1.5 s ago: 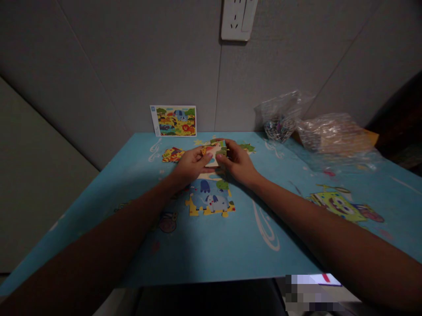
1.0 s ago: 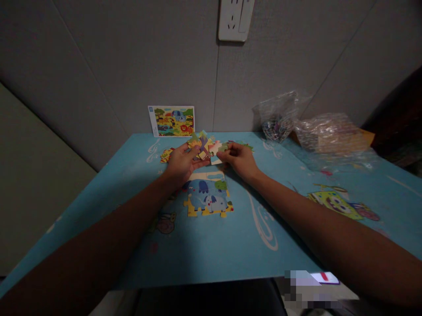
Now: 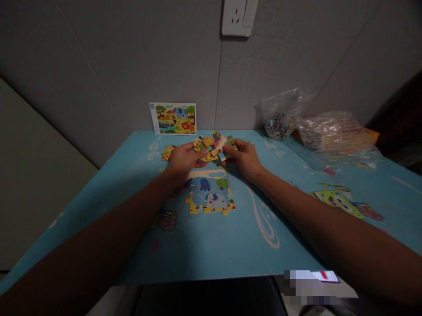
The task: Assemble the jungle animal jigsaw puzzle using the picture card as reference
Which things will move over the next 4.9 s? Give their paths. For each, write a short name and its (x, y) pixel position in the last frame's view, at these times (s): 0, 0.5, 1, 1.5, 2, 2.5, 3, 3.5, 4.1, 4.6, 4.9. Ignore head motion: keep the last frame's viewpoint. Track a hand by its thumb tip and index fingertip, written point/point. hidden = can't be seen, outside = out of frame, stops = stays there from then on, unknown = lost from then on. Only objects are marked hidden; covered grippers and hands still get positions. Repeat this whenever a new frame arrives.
pink and green puzzle piece: (220, 147) (221, 148) (242, 138) hidden hidden hidden hidden hidden hidden hidden hidden
orange and yellow puzzle piece: hidden hidden (207, 149) (211, 148) (239, 139) hidden hidden hidden hidden hidden hidden
yellow patterned puzzle piece: hidden (197, 142) (193, 141) (196, 141) (200, 144) (207, 149) (235, 137) hidden hidden hidden hidden
green and yellow puzzle piece: (196, 155) (196, 155) (196, 155) (196, 155) (196, 155) (196, 155) (196, 155) (197, 152) (214, 159) (216, 155) (215, 154)
left hand: (209, 149)/(207, 147) (205, 148)/(205, 144) (201, 148)/(198, 142) (203, 147)/(202, 142) (198, 144)/(198, 143) (209, 144)/(206, 152) unknown
right hand: (222, 147)/(225, 148) (220, 148)/(228, 150) (244, 139)/(246, 140) (233, 139)/(236, 138) (245, 135)/(243, 137) (229, 140)/(227, 147) (241, 138)/(238, 144) (231, 143)/(227, 141) (219, 157)/(218, 157) (222, 151)/(225, 157) (222, 150)/(227, 158)

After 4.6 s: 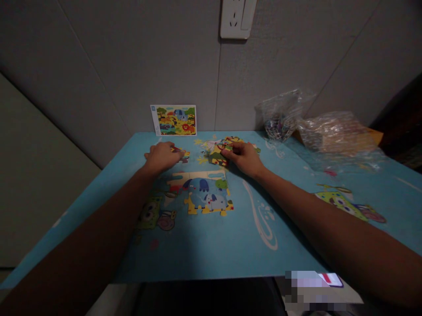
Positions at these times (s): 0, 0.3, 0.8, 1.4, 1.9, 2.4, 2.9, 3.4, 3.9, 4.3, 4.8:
red lion puzzle piece: (184, 156) (182, 155) (183, 154) (182, 150) (209, 159) (210, 153) (209, 154) (210, 155) (215, 151) (211, 152) hidden
tiger-striped puzzle piece: hidden hidden hidden hidden (171, 154) (171, 154) (174, 154) (177, 154) (180, 154) (179, 156) (194, 152)
left hand: (183, 154)/(176, 147) (186, 160)/(180, 148) (185, 157)/(182, 146) (185, 156)/(184, 139) (211, 165)/(218, 140) (206, 159)/(210, 141) (198, 151)/(202, 145) (199, 150)/(200, 144) (188, 157)/(176, 152) (180, 153)/(174, 145) (191, 142)/(189, 140)
right hand: (221, 153)/(224, 158) (221, 152)/(226, 159) (222, 151)/(220, 150) (220, 152)/(220, 150) (212, 152)/(215, 155) (216, 153)/(220, 157) (220, 151)/(223, 158) (218, 149)/(219, 155) (222, 150)/(220, 150) (220, 156)/(216, 143) (208, 159)/(207, 154)

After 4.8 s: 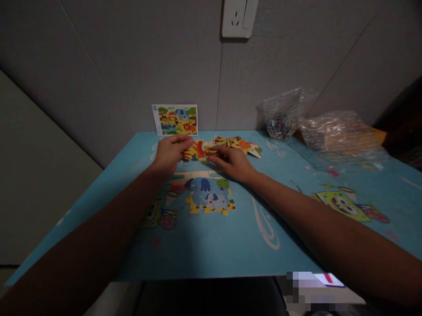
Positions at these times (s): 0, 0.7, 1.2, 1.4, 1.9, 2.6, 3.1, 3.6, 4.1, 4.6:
tiger-striped puzzle piece: (196, 151) (212, 151) (214, 151) (214, 151) (213, 152) (214, 152) (216, 150) (216, 149) (238, 135) hidden
yellow and purple puzzle piece: hidden (183, 152) (183, 152) (183, 152) (184, 147) (200, 149) (202, 147) (169, 128) (185, 135) (202, 151)
left hand: (193, 141)/(191, 140) (181, 153)/(175, 146) (185, 153)/(177, 148) (190, 156)/(175, 156) (186, 153)/(177, 145) (202, 152)/(198, 150) (200, 152)/(197, 143) (171, 138)/(168, 135) (183, 143)/(181, 140) (201, 151)/(200, 144)
right hand: (210, 158)/(209, 154) (220, 151)/(224, 161) (220, 150)/(225, 160) (222, 148)/(224, 157) (222, 148)/(222, 156) (222, 146)/(222, 151) (226, 143)/(226, 149) (228, 142)/(228, 148) (248, 129)/(246, 137) (220, 148)/(222, 154)

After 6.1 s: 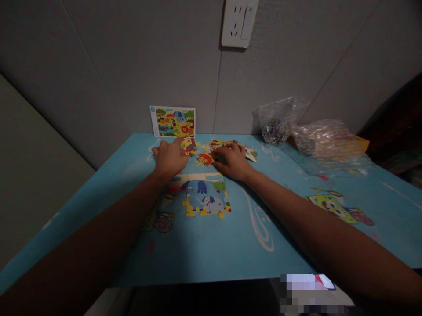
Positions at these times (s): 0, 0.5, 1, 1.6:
red lion puzzle piece: (206, 159) (206, 163) (185, 153) (184, 156)
yellow and purple puzzle piece: (189, 146) (196, 150) (176, 142) (181, 147)
left hand: (182, 151)/(184, 140) (193, 154)/(193, 146) (181, 147)/(175, 138) (180, 147)/(176, 142)

